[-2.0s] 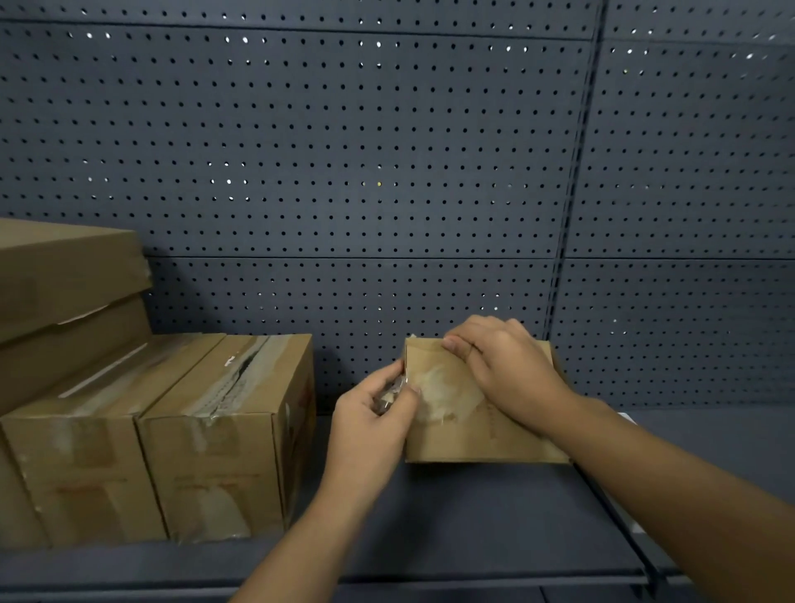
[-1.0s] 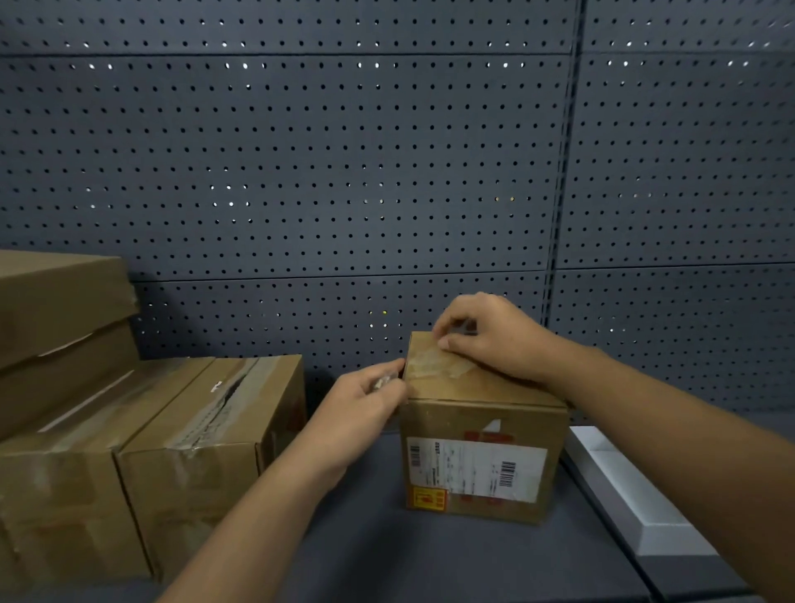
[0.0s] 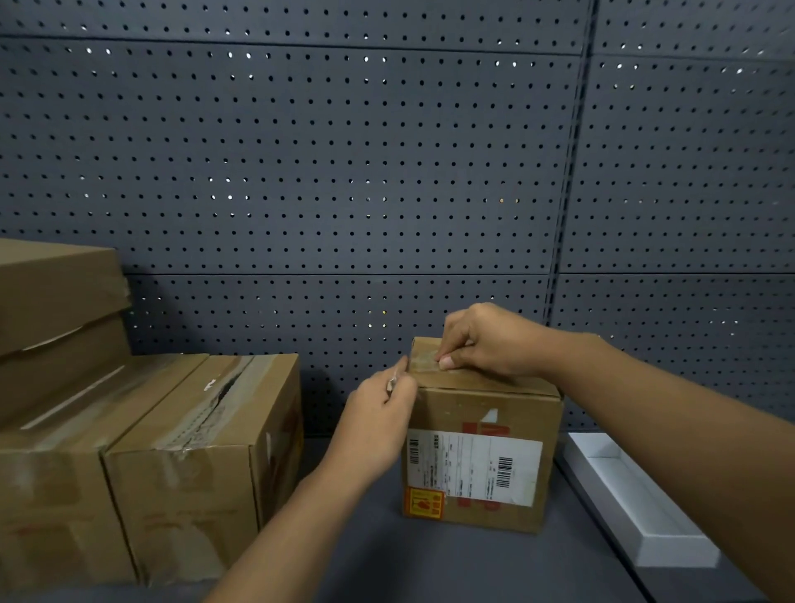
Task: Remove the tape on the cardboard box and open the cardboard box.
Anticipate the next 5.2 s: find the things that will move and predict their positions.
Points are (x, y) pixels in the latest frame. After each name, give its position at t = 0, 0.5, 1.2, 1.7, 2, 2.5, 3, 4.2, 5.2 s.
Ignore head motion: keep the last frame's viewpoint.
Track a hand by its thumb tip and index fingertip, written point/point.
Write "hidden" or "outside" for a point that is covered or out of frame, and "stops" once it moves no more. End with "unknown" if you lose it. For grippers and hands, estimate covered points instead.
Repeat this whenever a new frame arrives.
crumpled clear packing tape: (393, 383) (393, 384) (393, 387) (394, 395) (397, 396) (400, 399) (399, 358) (409, 394) (401, 392)
left hand: (409, 372)/(423, 355) (406, 374)/(425, 388) (407, 371)/(426, 389) (404, 381)/(404, 347) (404, 380)/(402, 349) (411, 382)/(407, 348) (410, 351)/(403, 364) (426, 375)/(426, 346) (419, 381)/(425, 354)
right hand: (439, 363)/(435, 362) (438, 357)/(433, 361) (433, 352)/(435, 361) (437, 366)/(432, 365) (436, 360)/(441, 367) (449, 339)/(441, 344) (435, 352)/(432, 350) (456, 358)/(443, 363) (447, 332)/(452, 356)

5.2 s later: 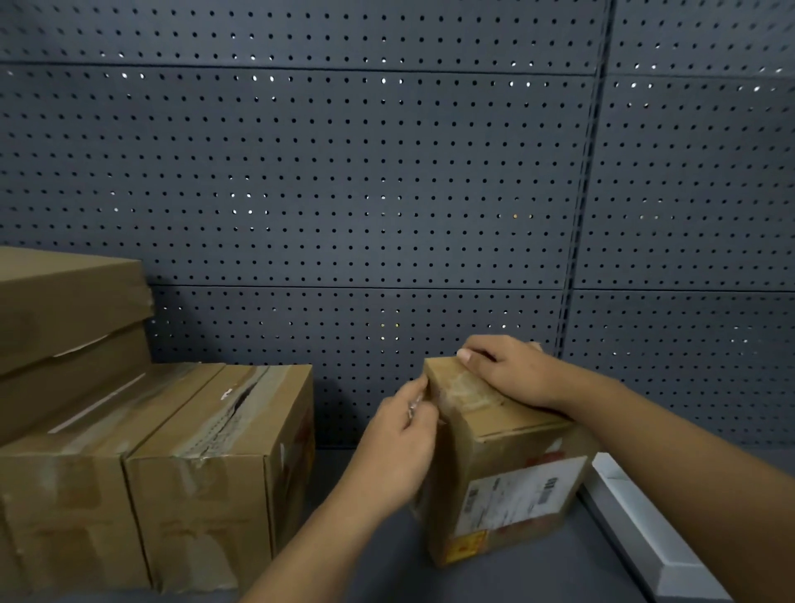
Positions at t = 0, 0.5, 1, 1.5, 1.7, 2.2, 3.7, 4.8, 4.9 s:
small cardboard box with shipping label: (503, 458) (490, 476) (500, 484) (501, 485) (500, 487) (501, 486) (500, 490) stops
crumpled clear packing tape: (414, 407) (377, 425) (409, 415) (411, 414) (410, 414) (410, 413) hidden hidden hidden
left hand: (433, 396)/(438, 368) (395, 405)/(406, 409) (429, 396)/(396, 363) (428, 398)/(396, 357) (433, 396)/(396, 359) (427, 395)/(397, 358) (418, 393)/(395, 361) stops
right hand: (460, 347)/(465, 371) (438, 365)/(439, 372) (459, 382)/(449, 384) (458, 385)/(450, 391) (455, 387)/(449, 398) (457, 402)/(448, 398) (441, 386)/(447, 397) (434, 386)/(442, 391) (436, 385)/(440, 391)

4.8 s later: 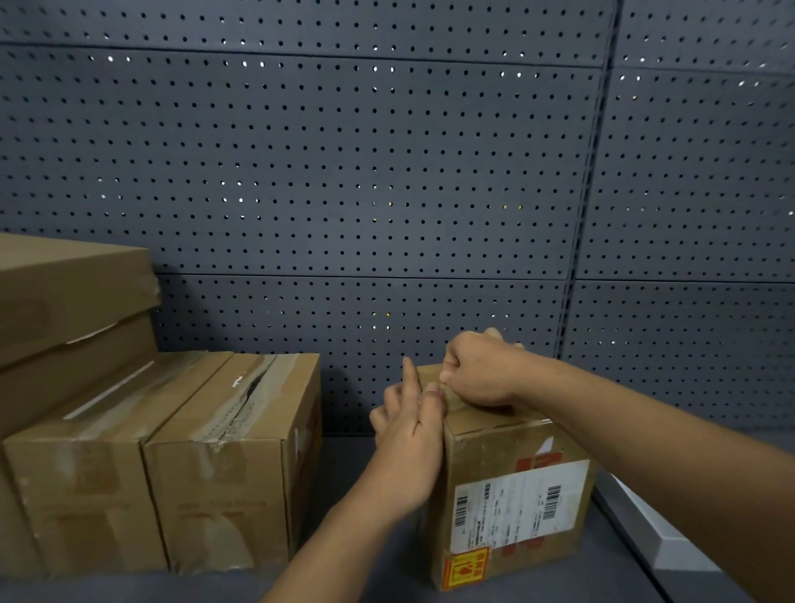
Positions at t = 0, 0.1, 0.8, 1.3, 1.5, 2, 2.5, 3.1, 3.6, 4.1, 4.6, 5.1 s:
small cardboard box with shipping label: (509, 472) (508, 473) (511, 475) (511, 473) (510, 474) (510, 472) (512, 476) (511, 479) (518, 482) (526, 488) (523, 491) (517, 482)
crumpled clear packing tape: hidden hidden hidden hidden hidden (437, 381) (428, 381) (412, 387) (423, 371) (409, 388) (409, 419) (384, 434)
left hand: (433, 379)/(406, 349) (431, 378)/(406, 349) (433, 377)/(409, 346) (433, 377)/(407, 349) (431, 377)/(407, 349) (431, 378)/(408, 349) (435, 376)/(441, 370) (453, 371)/(450, 376) (421, 377)/(438, 382) (433, 352)/(436, 384) (410, 397)/(418, 405) (410, 433)/(403, 441)
right hand: (444, 372)/(452, 378) (446, 371)/(450, 378) (439, 363)/(448, 378) (433, 370)/(450, 380) (439, 361)/(451, 378) (451, 336)/(448, 338) (435, 371)/(447, 375) (451, 347)/(450, 347) (440, 366)/(441, 380) (435, 364)/(445, 384) (427, 379)/(453, 391) (390, 407)/(432, 362)

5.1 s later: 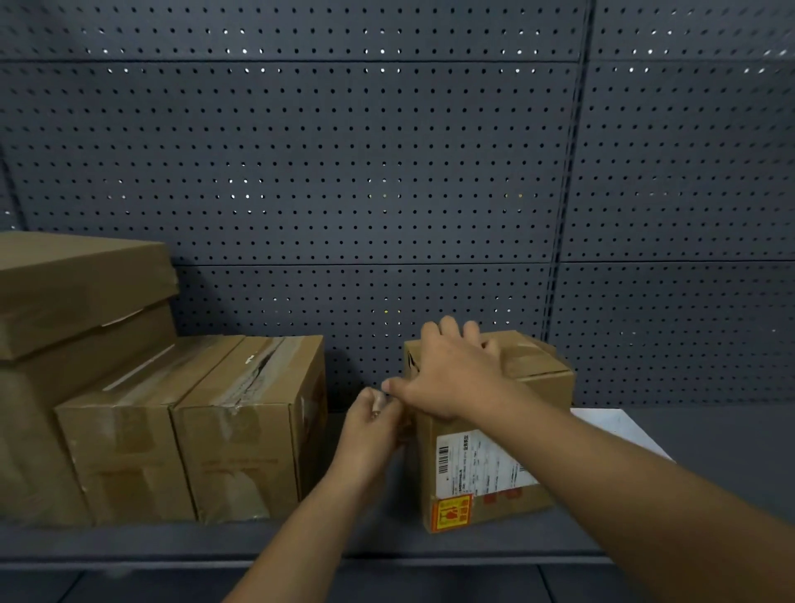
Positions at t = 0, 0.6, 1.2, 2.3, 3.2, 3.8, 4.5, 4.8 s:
crumpled clear packing tape: (380, 402) (396, 421) (434, 349) (400, 372) (379, 438) (386, 360) (458, 327) (488, 316)
left hand: (403, 401)/(397, 407) (383, 398)/(389, 399) (443, 336)/(433, 337) (429, 366)/(407, 357) (393, 408)/(394, 415) (396, 376)/(377, 322) (490, 322)/(489, 310) (473, 334)/(482, 306)
right hand: (383, 375)/(422, 337) (435, 346)/(444, 332) (534, 380)/(539, 377) (463, 363)/(467, 370) (456, 365)/(465, 372) (457, 337)/(444, 325) (473, 327)/(458, 320) (497, 320)/(507, 326)

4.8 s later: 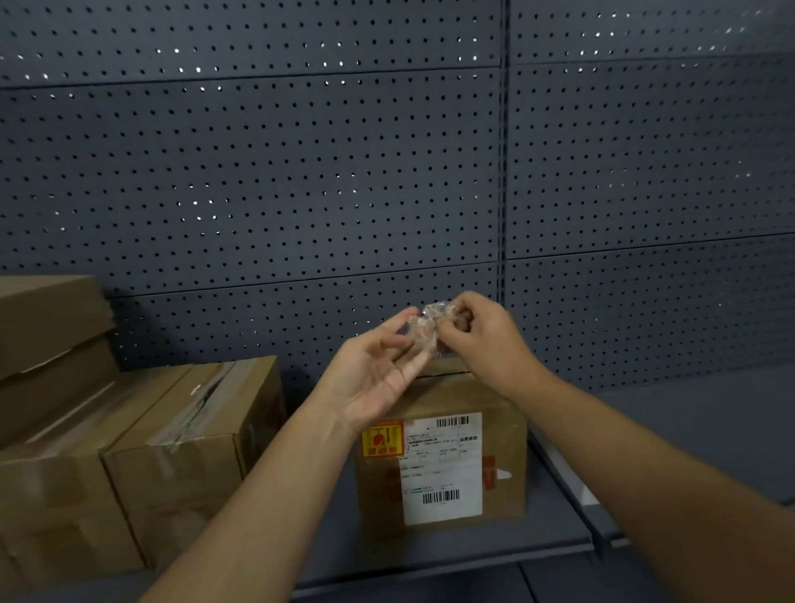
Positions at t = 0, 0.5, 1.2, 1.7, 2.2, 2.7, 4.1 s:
crumpled clear packing tape: (431, 322) (427, 344) (441, 338) (434, 339) (441, 337) (466, 328) (547, 360)
left hand: (414, 342)/(424, 312) (422, 361)/(420, 332) (432, 347)/(445, 327) (423, 355)/(433, 332) (427, 348)/(443, 330) (464, 331)/(454, 302) (441, 368)/(444, 362)
right hand: (441, 325)/(451, 330) (435, 346)/(449, 346) (443, 336)/(451, 329) (448, 332)/(444, 335) (457, 329)/(451, 331) (476, 320)/(469, 323) (566, 352)/(549, 338)

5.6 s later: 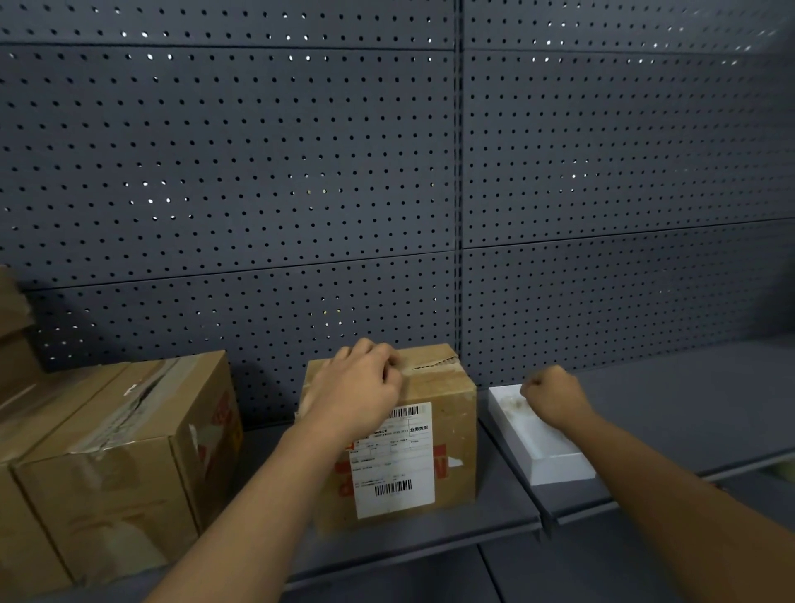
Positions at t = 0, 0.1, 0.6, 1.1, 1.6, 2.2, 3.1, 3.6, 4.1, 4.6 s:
small cardboard box with shipping label: (391, 438) (392, 437) (394, 440) (395, 441) (388, 448) (389, 434) (379, 432) stops
left hand: (392, 359)/(399, 352) (392, 359)/(399, 352) (390, 359)/(399, 360) (357, 370)/(333, 363) (360, 375)/(303, 344) (376, 399)/(355, 346) (361, 388)/(353, 380) (345, 402)/(377, 388) (339, 424)/(357, 417) (345, 388)/(325, 362)
right hand: (541, 397)/(546, 402) (539, 392)/(543, 406) (422, 363)/(445, 358) (429, 359)/(459, 356) (454, 355)/(454, 323) (434, 319)/(448, 332) (402, 369)/(401, 329) (456, 330)/(455, 335) (453, 334)/(445, 333) (439, 314)/(431, 325)

